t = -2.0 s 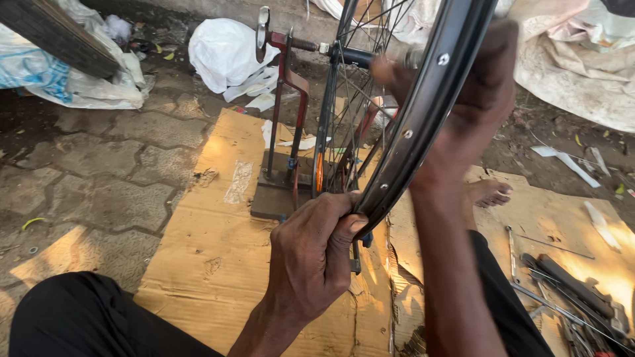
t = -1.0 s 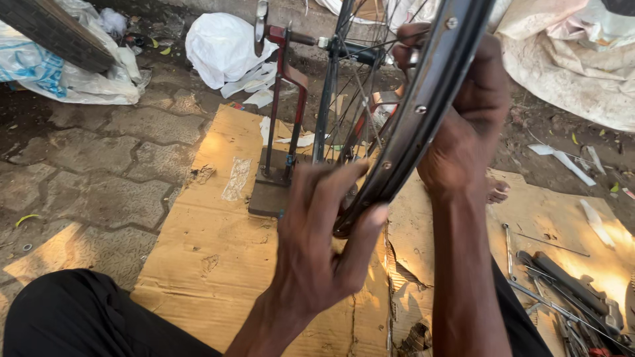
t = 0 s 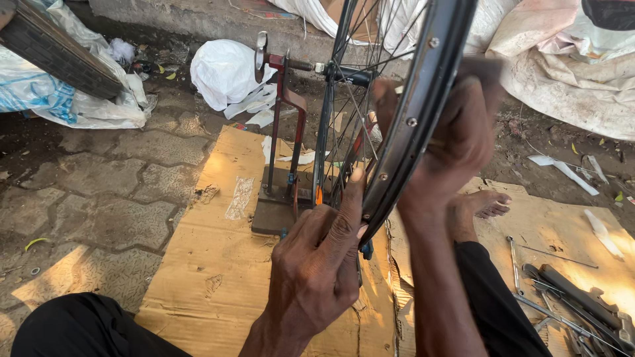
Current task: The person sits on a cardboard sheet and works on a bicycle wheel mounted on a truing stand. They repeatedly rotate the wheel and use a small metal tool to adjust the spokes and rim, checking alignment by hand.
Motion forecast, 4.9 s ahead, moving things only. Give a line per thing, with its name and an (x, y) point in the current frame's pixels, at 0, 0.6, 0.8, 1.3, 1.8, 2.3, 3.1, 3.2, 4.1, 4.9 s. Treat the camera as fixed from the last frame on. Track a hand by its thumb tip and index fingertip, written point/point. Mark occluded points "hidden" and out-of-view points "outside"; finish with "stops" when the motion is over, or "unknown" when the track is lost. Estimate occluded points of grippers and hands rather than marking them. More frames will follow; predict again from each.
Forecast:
round silver spoke wrench: (399, 91) (401, 103) (403, 112) (391, 111) (387, 120) (391, 114) (380, 128) (442, 111) hidden (396, 109)
left hand: (349, 230)/(353, 173) (350, 227)/(358, 175) (347, 233)/(357, 179) (353, 230)/(356, 177) (356, 220)/(357, 172) (356, 220)/(359, 165) (364, 208)/(358, 151) (369, 203)/(348, 147) (353, 222)/(354, 167) (352, 227)/(354, 177)
right hand: (383, 105)/(417, 105) (369, 114)/(376, 85) (405, 144)/(403, 96) (404, 127)/(426, 103) (394, 124)/(391, 122) (383, 119)/(419, 95) (399, 125)/(428, 117) (412, 129)/(441, 105) (394, 99)/(419, 94) (384, 148)/(384, 98)

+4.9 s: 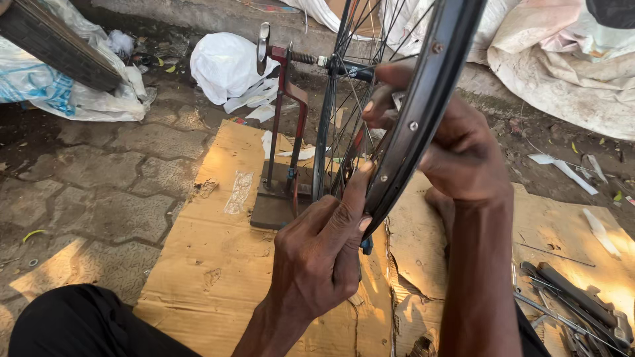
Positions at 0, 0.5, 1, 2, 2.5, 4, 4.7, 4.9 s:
black bicycle wheel: (355, 70) (357, 73) (353, 73) (354, 69) (354, 69) (304, 93) (319, 89) (312, 91)
round silver spoke wrench: (398, 101) (389, 92) (397, 71) (403, 81) (386, 100) (364, 271) stops
left hand: (353, 220)/(355, 169) (362, 202)/(359, 152) (370, 199)/(365, 148) (360, 205)/(360, 154) (357, 202)/(355, 150) (385, 208)/(353, 190) (336, 183)/(335, 195) (338, 198)/(333, 203)
right hand: (386, 140)/(386, 91) (397, 101)/(426, 74) (407, 95)/(412, 80) (395, 98)/(431, 104) (372, 109)/(400, 117) (351, 288)/(353, 281) stops

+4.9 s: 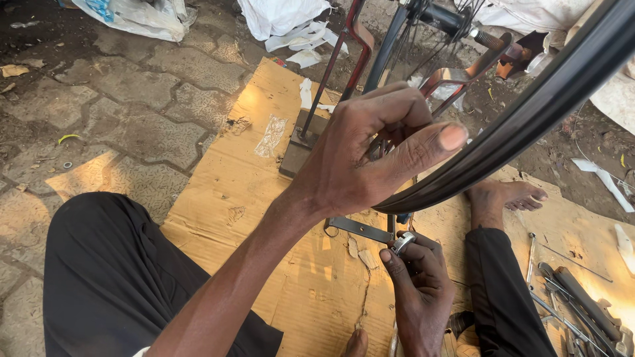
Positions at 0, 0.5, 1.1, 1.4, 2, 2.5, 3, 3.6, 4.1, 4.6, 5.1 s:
black bicycle wheel: (443, 19) (441, 20) (437, 24) (439, 25) (458, 12) (458, 14) (455, 15) (479, 2) (477, 7) (473, 16) (467, 28)
round silver spoke wrench: (403, 242) (404, 243) (404, 243) (403, 243) (411, 245) (486, 166) (490, 146) hidden hidden hidden hidden
left hand: (452, 151)/(416, 162) (429, 212)/(383, 205) (468, 155)/(432, 145) (478, 169)/(430, 162) (484, 160)/(462, 162) (400, 217)/(382, 182) (394, 211)/(381, 189) (449, 194)/(428, 148) (429, 188)/(437, 152) (417, 199)/(426, 161) (409, 204)/(414, 175)
right hand: (384, 256)/(388, 251) (387, 256)/(390, 251) (386, 255)/(389, 252) (385, 255)/(387, 253) (396, 254)/(399, 250) (461, 185)/(503, 150) (461, 162)/(503, 121) (536, 46)/(530, 26) outside (583, 17)/(575, 7) (530, 55)/(549, 34)

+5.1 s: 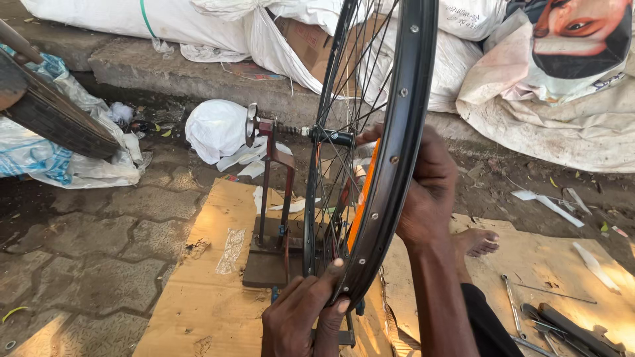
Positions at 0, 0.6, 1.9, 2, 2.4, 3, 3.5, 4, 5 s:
black bicycle wheel: (337, 137) (337, 137) (354, 143) (356, 142) (346, 134) (340, 139) (332, 136) (325, 139) (348, 129)
round silver spoke wrench: hidden (425, 129) (416, 183) (412, 169) (408, 151) (404, 155) (408, 161) (430, 179) (394, 148)
left hand: (336, 289)/(337, 259) (336, 286)/(336, 253) (391, 225)/(359, 174) (388, 213)/(368, 173) (363, 193)/(353, 150) (360, 203)/(355, 160) (362, 206)/(349, 161) (364, 218)/(347, 170) (352, 219)/(329, 173)
right hand: (381, 151)/(385, 138) (411, 146)/(417, 132) (422, 179)/(430, 162) (418, 160)/(441, 149) (422, 160)/(437, 149) (449, 176)/(436, 178) (422, 181)/(423, 184) (456, 192)/(455, 193) (381, 171)/(411, 140)

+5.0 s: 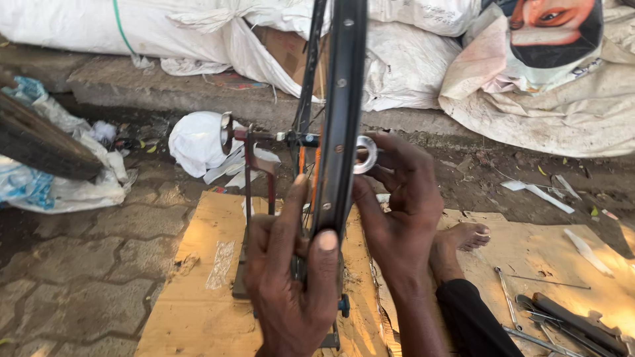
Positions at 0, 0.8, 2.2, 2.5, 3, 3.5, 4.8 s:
black bicycle wheel: (312, 140) (312, 147) (295, 147) (293, 147) (294, 147) (292, 146) (297, 151)
left hand: (323, 232)/(298, 187) (324, 223)/(305, 171) (325, 221)/(310, 178) (323, 223)/(309, 184) (322, 225)/(307, 185) (324, 230)/(301, 189) (365, 257)/(313, 200)
right hand: (352, 179)/(378, 145) (349, 169)/(341, 134) (346, 164)/(340, 135) (345, 161)/(344, 135) (324, 180)/(342, 157) (314, 181)/(360, 182) (355, 180)/(351, 174)

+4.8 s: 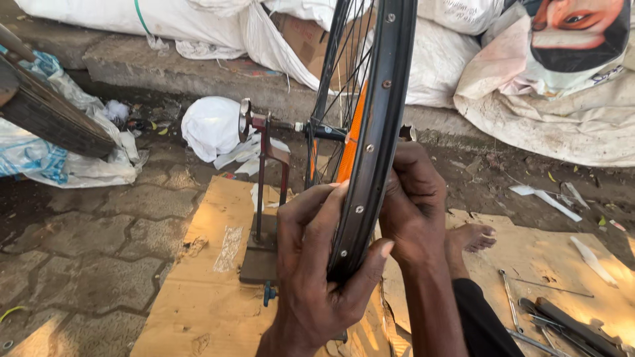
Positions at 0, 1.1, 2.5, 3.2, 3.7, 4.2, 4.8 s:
black bicycle wheel: (329, 133) (341, 139) (339, 136) (335, 131) (335, 130) (335, 128) (323, 129)
round silver spoke wrench: hidden (398, 173) (396, 211) (397, 172) hidden hidden hidden
left hand: (388, 242)/(341, 182) (334, 158)/(329, 130) (371, 235)/(342, 156) (374, 240)/(339, 172) (390, 243)/(342, 176) (392, 242)/(348, 176) (385, 233)/(340, 164)
right hand: (381, 167)/(376, 161) (404, 184)/(394, 168) (381, 221)/(385, 195) (382, 192)/(401, 155) (387, 140)/(370, 117) (380, 153)/(365, 117) (380, 134)/(398, 137)

